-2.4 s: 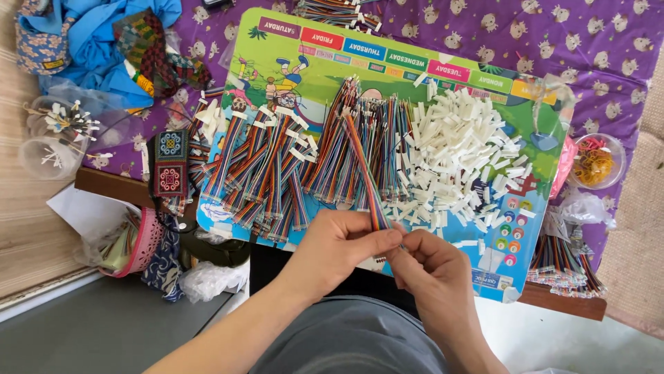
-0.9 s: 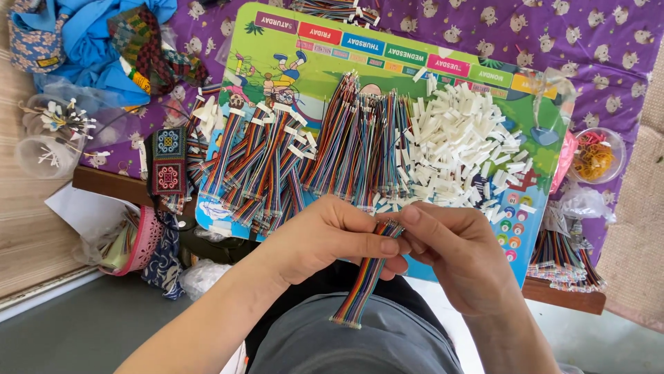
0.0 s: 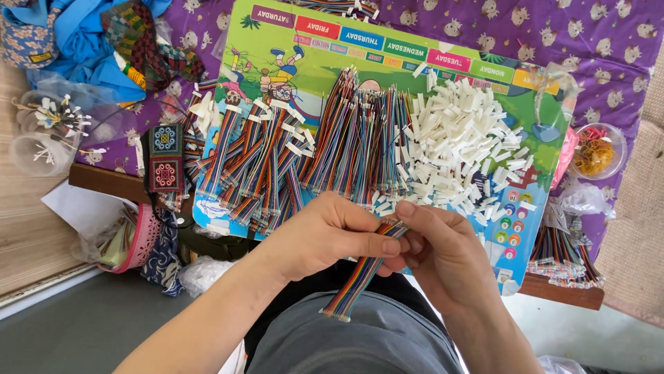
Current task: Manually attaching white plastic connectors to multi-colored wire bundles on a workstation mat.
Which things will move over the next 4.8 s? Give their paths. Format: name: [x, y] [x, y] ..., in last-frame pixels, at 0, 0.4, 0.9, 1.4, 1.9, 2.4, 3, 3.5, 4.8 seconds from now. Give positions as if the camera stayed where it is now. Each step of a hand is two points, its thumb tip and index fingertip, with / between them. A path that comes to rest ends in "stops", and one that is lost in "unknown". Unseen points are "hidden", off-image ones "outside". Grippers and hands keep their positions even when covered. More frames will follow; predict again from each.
multi-colored ribbon wire bundle: [364, 269] [361, 270] [353, 268] [353, 249] [338, 259] [329, 263] [321, 265] [315, 265] [312, 248]
white plastic connector: hidden hidden hidden hidden hidden [379, 241] [390, 252] [386, 251] [377, 243]
left hand: [397, 247]/[398, 256] [393, 247]/[383, 258] [389, 246]/[381, 259] [389, 220]/[394, 231] [378, 250]/[384, 258] [377, 261]/[381, 268] [374, 263]/[365, 279] [372, 262]/[355, 275] [364, 246]/[344, 263]
right hand: [401, 207]/[418, 245] [401, 208]/[418, 248] [398, 212]/[375, 221] [416, 198]/[388, 190] [390, 252]/[387, 237] [390, 251]/[373, 245] [399, 259]/[388, 244] [394, 257]/[383, 244] [379, 249]/[376, 239]

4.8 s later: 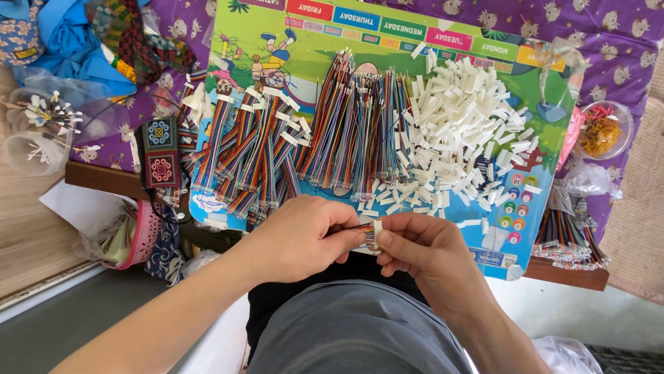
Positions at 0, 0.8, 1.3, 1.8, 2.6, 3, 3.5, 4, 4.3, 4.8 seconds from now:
multi-colored ribbon wire bundle: [311, 240] [309, 240] [305, 245] [299, 246] [305, 252] [295, 243] [307, 217] [305, 212] [312, 212] [316, 215]
white plastic connector: [378, 233] [375, 230] [371, 234] [369, 235] [364, 233] [362, 238] [381, 217] [382, 214] [379, 217] [380, 210]
left hand: [364, 237]/[344, 254] [363, 235]/[341, 253] [356, 242]/[331, 254] [353, 244]/[337, 248] [351, 244]/[323, 257] [350, 240]/[333, 266] [359, 231]/[359, 221] [363, 222]/[363, 221] [360, 221]/[356, 200] [366, 213]/[350, 224]
right hand: [380, 239]/[377, 229] [380, 235]/[373, 225] [377, 241]/[369, 230] [373, 242]/[366, 232] [367, 239]/[361, 228] [361, 245]/[356, 234] [383, 221]/[378, 215] [384, 220]/[379, 215] [383, 222]/[377, 214] [385, 216]/[378, 210]

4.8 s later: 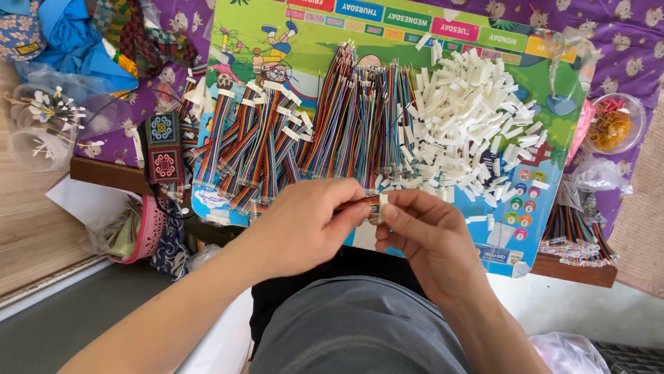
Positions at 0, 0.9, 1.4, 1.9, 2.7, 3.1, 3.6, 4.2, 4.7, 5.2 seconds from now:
multi-colored ribbon wire bundle: [316, 211] [332, 164] [318, 177] [320, 176] [251, 140] stops
white plastic connector: [383, 206] [404, 184] [396, 191] [397, 193] [320, 137] [282, 109] stops
multi-colored ribbon wire bundle: hidden hidden hidden hidden [368, 150] [368, 150] [368, 150] [368, 150] [366, 142] [366, 179]
handful of white plastic connectors: hidden hidden hidden hidden hidden hidden [475, 153] [434, 208] [434, 237] [438, 270]
left hand: [368, 209]/[351, 220] [374, 198]/[365, 200] [379, 195]/[367, 198] [382, 201]/[374, 193] [273, 114]/[263, 106] [328, 171]/[314, 170] [331, 165]/[333, 178] [377, 197]/[380, 202] [401, 220]/[410, 207] [404, 204]/[410, 205]
right hand: [388, 212]/[380, 206] [410, 183]/[410, 184] [402, 194]/[398, 191] [404, 196]/[397, 191] [416, 150]/[448, 118] [433, 149]/[442, 140] [482, 117]/[468, 124] [431, 169]/[398, 183] [394, 222]/[388, 229] [394, 260]/[398, 275]

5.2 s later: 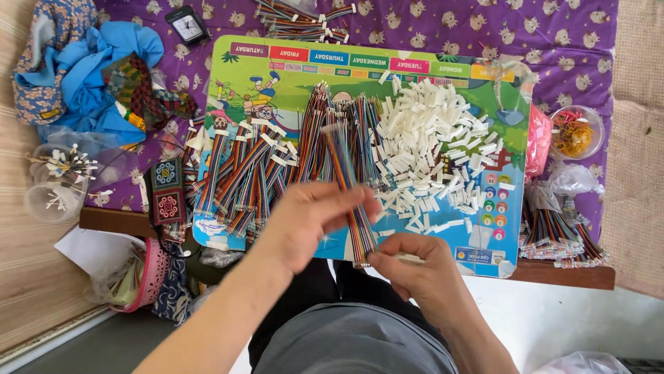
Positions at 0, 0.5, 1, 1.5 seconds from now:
multi-colored ribbon wire bundle: [349, 195] [346, 268] [347, 274] [341, 285]
handful of white plastic connectors: [411, 259] [428, 239] [429, 256] [416, 267]
left hand: [365, 195]/[373, 199] [388, 234]/[375, 259] [384, 247]/[379, 270] [372, 263]/[376, 265]
right hand: [371, 254]/[377, 269] [385, 217]/[374, 220] [397, 232]/[382, 226] [382, 235]/[368, 252]

